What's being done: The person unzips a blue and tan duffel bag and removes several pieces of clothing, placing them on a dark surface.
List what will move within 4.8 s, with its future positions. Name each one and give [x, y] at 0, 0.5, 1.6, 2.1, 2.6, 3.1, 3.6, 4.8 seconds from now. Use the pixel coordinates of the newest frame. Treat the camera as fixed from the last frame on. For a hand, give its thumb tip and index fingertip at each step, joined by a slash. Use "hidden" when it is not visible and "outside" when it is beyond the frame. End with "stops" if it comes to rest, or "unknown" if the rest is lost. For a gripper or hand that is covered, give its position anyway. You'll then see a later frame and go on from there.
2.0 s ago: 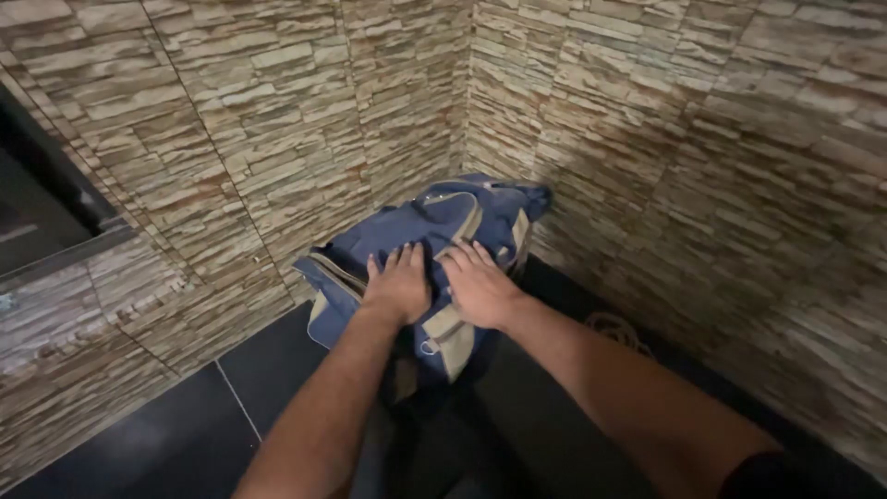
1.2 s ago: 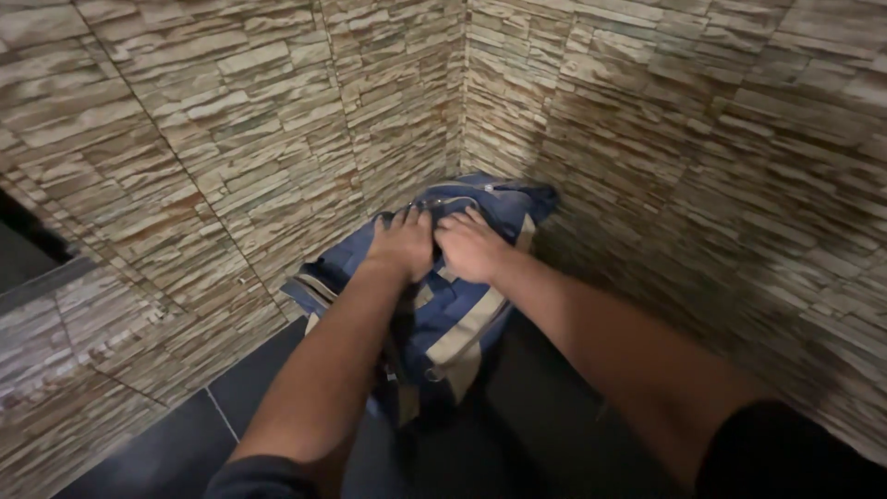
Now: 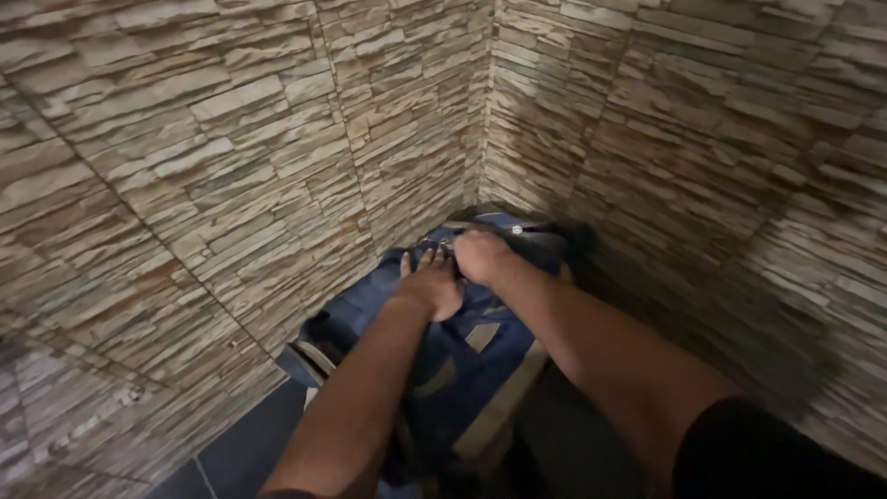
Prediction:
left hand: [461, 280]/[451, 254] [461, 279]/[453, 250] [458, 283]/[459, 254] [458, 285]/[459, 259] [472, 277]/[468, 253] [470, 268]/[478, 255] [468, 240]/[472, 233] [495, 250]/[498, 247]
right hand: [464, 253]/[466, 256] [467, 249]/[468, 250] [486, 254]/[489, 257] [495, 261]/[494, 262] [507, 257]/[508, 258] [499, 252]/[494, 249] [518, 250]/[517, 247] [514, 260]/[515, 256]

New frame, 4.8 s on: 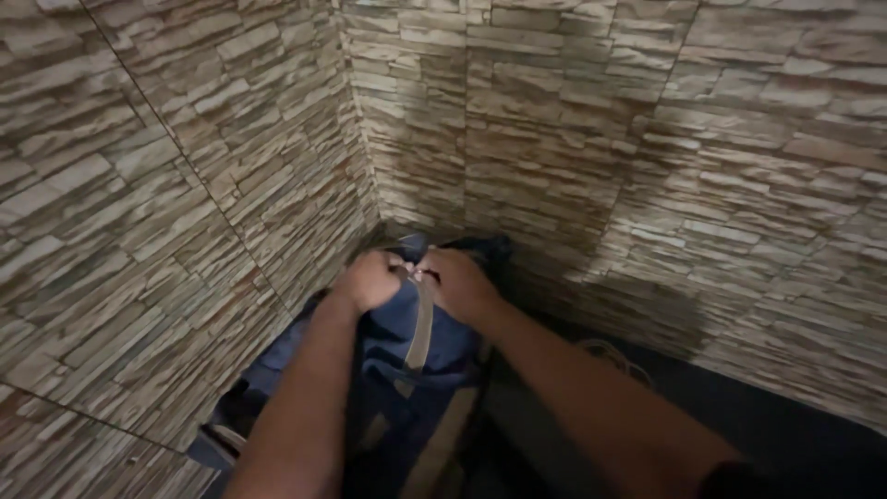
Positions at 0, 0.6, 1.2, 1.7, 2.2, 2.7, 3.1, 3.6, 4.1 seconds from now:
blue and tan duffel bag: [367, 367] [363, 371] [361, 404] [377, 438] [393, 442] [396, 449] [399, 447] [413, 433] [377, 413]
left hand: [402, 272]/[404, 267] [362, 244]/[351, 247] [374, 316]/[364, 311] [382, 406]/[354, 387] [370, 423]/[353, 422] [351, 445]/[330, 438] [293, 461]/[278, 453] [255, 428]/[241, 421] [213, 378]/[202, 383]
right hand: [420, 277]/[420, 272] [398, 353]/[397, 348] [367, 408]/[374, 403] [397, 406]/[401, 400] [374, 398]/[374, 396] [367, 375]/[363, 379] [310, 442]/[334, 420] [283, 397]/[288, 400] [277, 358]/[284, 367]

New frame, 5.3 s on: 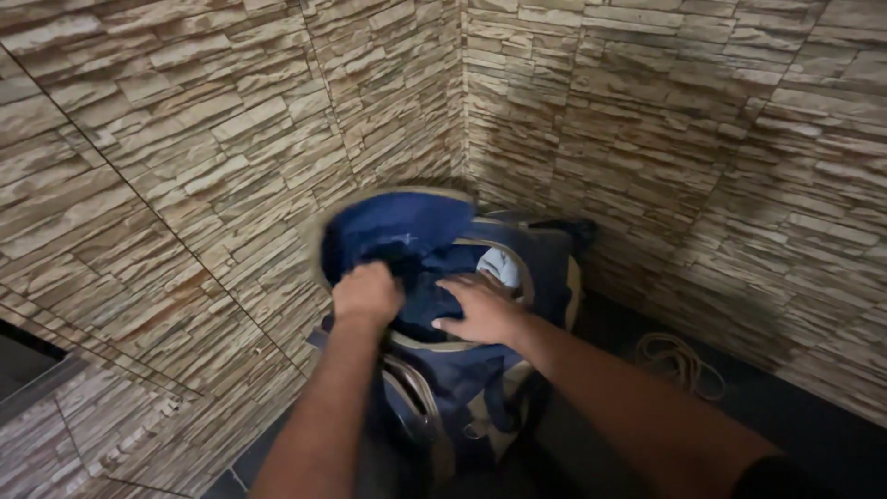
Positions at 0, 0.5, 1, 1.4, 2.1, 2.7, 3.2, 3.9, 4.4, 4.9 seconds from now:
dark navy garment: [419, 305] [426, 305] [414, 291] [413, 273] [423, 284] [539, 228] [819, 356] outside outside outside
left hand: [399, 288]/[372, 263] [412, 300]/[398, 290] [417, 260]/[410, 246] [425, 291]/[396, 263] [435, 289]/[426, 291] [577, 226]/[575, 202] outside outside outside [822, 308]/[789, 304]
right hand: [438, 324]/[441, 281] [428, 326]/[434, 285] [410, 311]/[428, 262] [438, 256]/[432, 223] [427, 302]/[438, 274] [572, 242]/[572, 210] outside outside outside [784, 318]/[782, 291]

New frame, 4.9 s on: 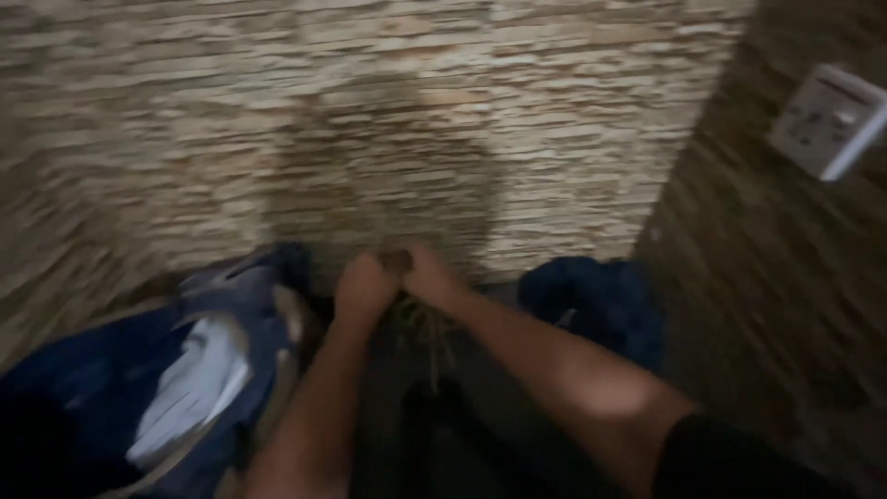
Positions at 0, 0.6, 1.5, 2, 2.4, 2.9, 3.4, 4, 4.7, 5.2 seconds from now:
blue and tan duffel bag: [166, 395] [166, 395] [166, 395] [166, 395] [166, 395] outside outside stops
light grey striped garment: [191, 391] [191, 391] [179, 394] [155, 420] [54, 431] [111, 393] outside [269, 327] [579, 361] [660, 393]
left hand: [406, 255]/[399, 260] [111, 414]/[113, 410] [176, 455]/[172, 421] [170, 436]/[164, 408] outside [76, 448]/[3, 459] [15, 417]/outside [257, 346]/[230, 304] [545, 361]/[544, 328] [612, 376]/[609, 334]
right hand: [401, 272]/[395, 252] [136, 407]/[122, 406] [235, 410]/[200, 408] [206, 423]/[138, 393] [116, 396]/[117, 340] [165, 368]/[171, 323] [61, 332]/[71, 286] [312, 295]/[311, 264] [597, 335]/[616, 323] [632, 383]/[650, 345]

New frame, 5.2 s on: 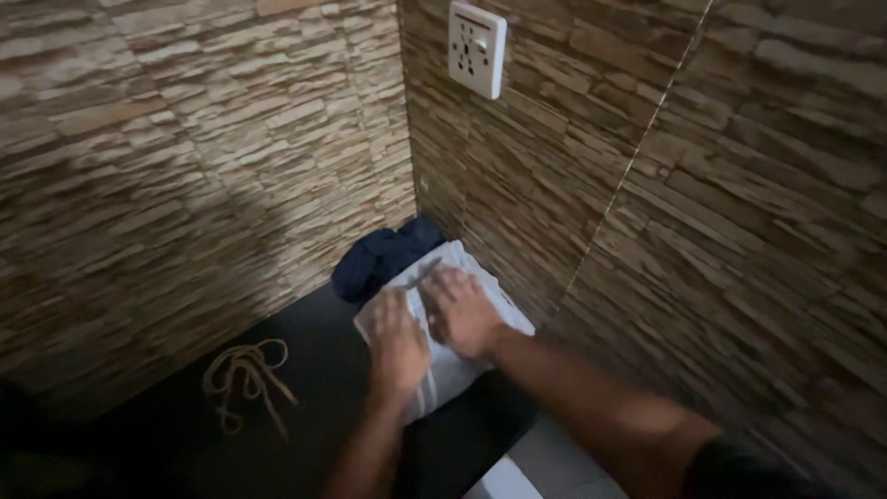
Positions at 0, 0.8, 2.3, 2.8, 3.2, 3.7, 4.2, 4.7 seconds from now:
light grey striped garment: [437, 326] [441, 303] [460, 364] [460, 364] [460, 364] hidden hidden hidden
left hand: [413, 325]/[396, 291] [432, 338]/[410, 303] [398, 360]/[377, 331] [272, 420]/[227, 392] outside outside outside outside
right hand: [433, 321]/[434, 281] [443, 335]/[456, 296] [390, 348]/[376, 315] [259, 407]/[225, 380] outside/[37, 482] outside outside outside

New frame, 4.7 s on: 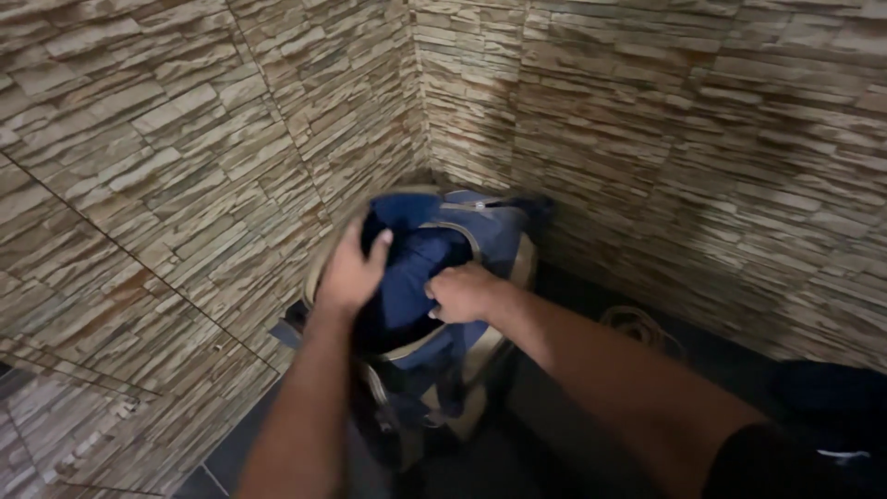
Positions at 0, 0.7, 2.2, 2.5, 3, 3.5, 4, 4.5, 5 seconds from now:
royal blue garment: [412, 277] [412, 277] [391, 274] [402, 258] [395, 258] [413, 273] [406, 278] [424, 242] [509, 230]
left hand: [385, 239]/[358, 216] [395, 236]/[402, 216] [370, 279]/[380, 252] [382, 275]/[379, 244] [376, 267]/[375, 242] [402, 317]/[382, 278] [397, 262]/[386, 261] [380, 202]/[406, 220] [493, 196]/[486, 191]
right hand: [433, 316]/[436, 302] [407, 237]/[408, 212] [405, 269]/[398, 256] [413, 238]/[411, 218] [418, 273]/[410, 226] [405, 285]/[417, 266] [414, 265]/[412, 256] [427, 226]/[424, 216] [517, 222]/[509, 215]

